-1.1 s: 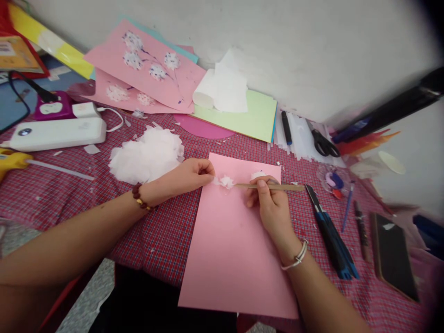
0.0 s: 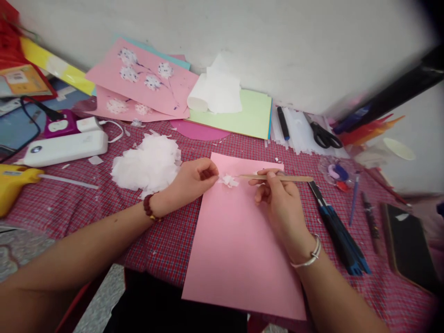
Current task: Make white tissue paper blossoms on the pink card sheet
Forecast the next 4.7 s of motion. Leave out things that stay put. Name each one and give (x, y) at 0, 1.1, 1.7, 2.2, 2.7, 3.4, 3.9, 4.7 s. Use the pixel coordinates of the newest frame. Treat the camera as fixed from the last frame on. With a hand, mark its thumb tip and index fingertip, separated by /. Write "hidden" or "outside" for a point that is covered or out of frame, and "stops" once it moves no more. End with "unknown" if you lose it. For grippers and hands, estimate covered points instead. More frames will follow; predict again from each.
flat wooden stick: (276, 178) (266, 185) (255, 189) (276, 186) (274, 184) (276, 183) (269, 183) (274, 181)
small white tissue piece: (222, 179) (230, 184) hidden hidden hidden hidden hidden hidden
small white tissue piece: hidden hidden hidden (143, 202) (175, 195) (227, 180) (226, 179) hidden
left hand: (216, 177)/(215, 179) (224, 181)/(232, 181) (199, 151)/(203, 146) (146, 202)/(151, 201) (179, 198)/(185, 191) (218, 176)/(222, 178) (216, 174)/(222, 174) (213, 171)/(221, 167)
right hand: (270, 171)/(260, 175) (254, 180)/(247, 189) (245, 186)/(240, 188) (262, 181)/(253, 184) (263, 179)/(255, 182) (264, 179)/(256, 189) (261, 179)/(253, 188) (265, 176)/(258, 182)

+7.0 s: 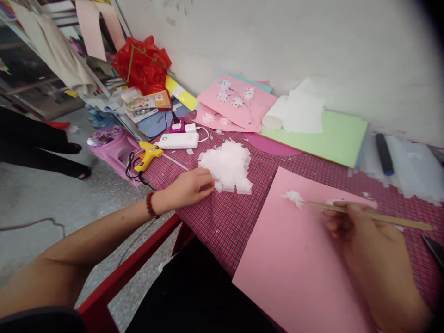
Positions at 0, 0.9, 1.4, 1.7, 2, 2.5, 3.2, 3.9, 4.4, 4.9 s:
flat wooden stick: (368, 216) (364, 214) (359, 211) (367, 215) (363, 216) (379, 220) (343, 218) (371, 219) (349, 214) (352, 213)
small white tissue piece: hidden (219, 182) (259, 179) (293, 188) (294, 193) (300, 201) (296, 203) hidden hidden hidden
left hand: (213, 188)/(212, 190) (212, 185)/(220, 176) (255, 187)/(263, 175) (287, 184)/(301, 177) (294, 190)/(307, 185) (293, 191)/(312, 193) (283, 170)/(294, 167) (281, 176)/(290, 175) (288, 209)/(278, 205) (283, 198)/(282, 203)
right hand: (351, 203)/(334, 209) (342, 205)/(334, 206) (352, 203)/(338, 207) (349, 204)/(335, 208) (342, 206)/(330, 209) (357, 208)/(339, 209) (324, 211)/(315, 209) (356, 207)/(339, 212) (331, 204)/(319, 211) (334, 204)/(323, 208)

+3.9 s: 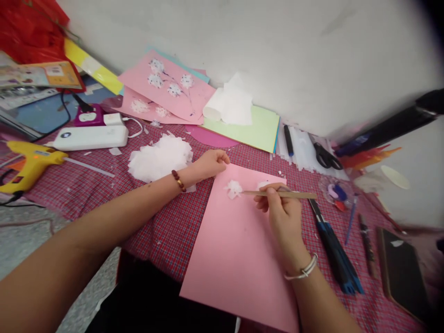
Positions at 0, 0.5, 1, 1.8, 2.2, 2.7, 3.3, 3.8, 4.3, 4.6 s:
flat wooden stick: (279, 194) (267, 194) (269, 193) (275, 193) (273, 194) (270, 194) (269, 193) (274, 194) (269, 194) (276, 193)
left hand: (221, 169)/(228, 166) (228, 199)/(220, 197) (224, 189)/(224, 194) (226, 192)/(228, 193) (222, 186)/(222, 188) (222, 192)/(225, 193) (225, 191)/(234, 189) (222, 191)/(225, 193) (221, 184)/(222, 187) (226, 189)/(226, 192)
right hand: (270, 187)/(261, 193) (256, 188)/(249, 195) (258, 188)/(251, 192) (264, 187)/(256, 193) (261, 188)/(254, 193) (259, 189)/(252, 197) (258, 188)/(251, 194) (264, 188)/(255, 194) (258, 190)/(251, 196) (263, 187)/(256, 193)

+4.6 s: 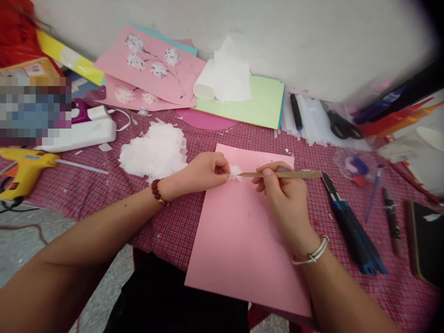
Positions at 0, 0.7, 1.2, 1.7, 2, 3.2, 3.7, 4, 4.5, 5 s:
flat wooden stick: (280, 174) (269, 178) (257, 184) (277, 174) (271, 175) (269, 174) (271, 171) (272, 171) (277, 174) (281, 178)
small white tissue piece: hidden hidden hidden hidden hidden (227, 165) (226, 168) (232, 169) stops
left hand: (224, 176)/(225, 179) (225, 170)/(226, 175) (217, 165)/(229, 156) (160, 132)/(161, 135) (144, 188)/(154, 175) (228, 156)/(237, 130) (220, 165)/(233, 147) (222, 167)/(237, 153) (226, 166)/(240, 153) (226, 166)/(241, 152)
right hand: (265, 169)/(257, 176) (254, 175)/(248, 180) (246, 181)/(239, 181) (264, 168)/(259, 171) (260, 170)/(255, 174) (259, 169)/(252, 176) (262, 166)/(254, 171) (264, 165)/(256, 170) (268, 168)/(258, 174) (268, 171)/(258, 175)

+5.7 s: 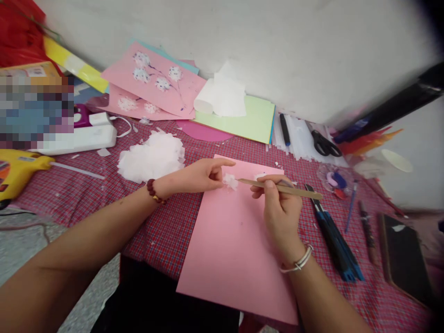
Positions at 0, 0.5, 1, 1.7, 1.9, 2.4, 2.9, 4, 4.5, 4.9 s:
flat wooden stick: (280, 188) (282, 190) (287, 187) (270, 190) (266, 189) (258, 186) (278, 182) (265, 184) stops
small white tissue piece: hidden hidden hidden hidden hidden hidden hidden (164, 185) (195, 162) (215, 181)
left hand: (221, 184)/(236, 166) (226, 185)/(244, 164) (221, 180)/(235, 162) (222, 175)/(238, 164) (224, 175)/(238, 165) (224, 171)/(238, 163) (222, 173)/(234, 163) (159, 187)/(164, 189) (189, 161)/(189, 165) (214, 183)/(219, 171)
right hand: (269, 181)/(258, 184) (270, 183)/(261, 186) (277, 180)/(267, 182) (260, 184)/(250, 187) (254, 184)/(247, 187) (248, 183)/(241, 185) (270, 176)/(261, 179) (255, 179)/(251, 182) (263, 176)/(256, 180) (261, 177)/(254, 181)

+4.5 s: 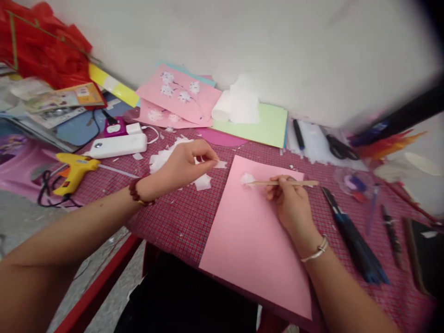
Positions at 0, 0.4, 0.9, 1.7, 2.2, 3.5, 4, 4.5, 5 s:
flat wooden stick: (283, 183) (285, 184) (287, 184) (282, 198) (286, 185) (285, 182) (279, 188) (273, 191) (289, 188)
small white tissue piece: (221, 165) (236, 182) (242, 182) (255, 195) (235, 169) (248, 180) (249, 179) (247, 181) hidden
left hand: (216, 164)/(215, 167) (235, 184)/(238, 173) (238, 182)/(236, 184) (247, 205)/(244, 205) (235, 173)/(236, 165) (238, 177)/(250, 171) (242, 179)/(251, 172) (241, 172)/(245, 167) (230, 161)/(232, 158)
right hand: (281, 178)/(274, 182) (279, 179)/(272, 182) (280, 181)/(272, 178) (263, 192)/(268, 193) (276, 182)/(269, 179) (282, 178)/(270, 179) (269, 184)/(260, 185) (263, 189)/(255, 187) (279, 184)/(268, 184)

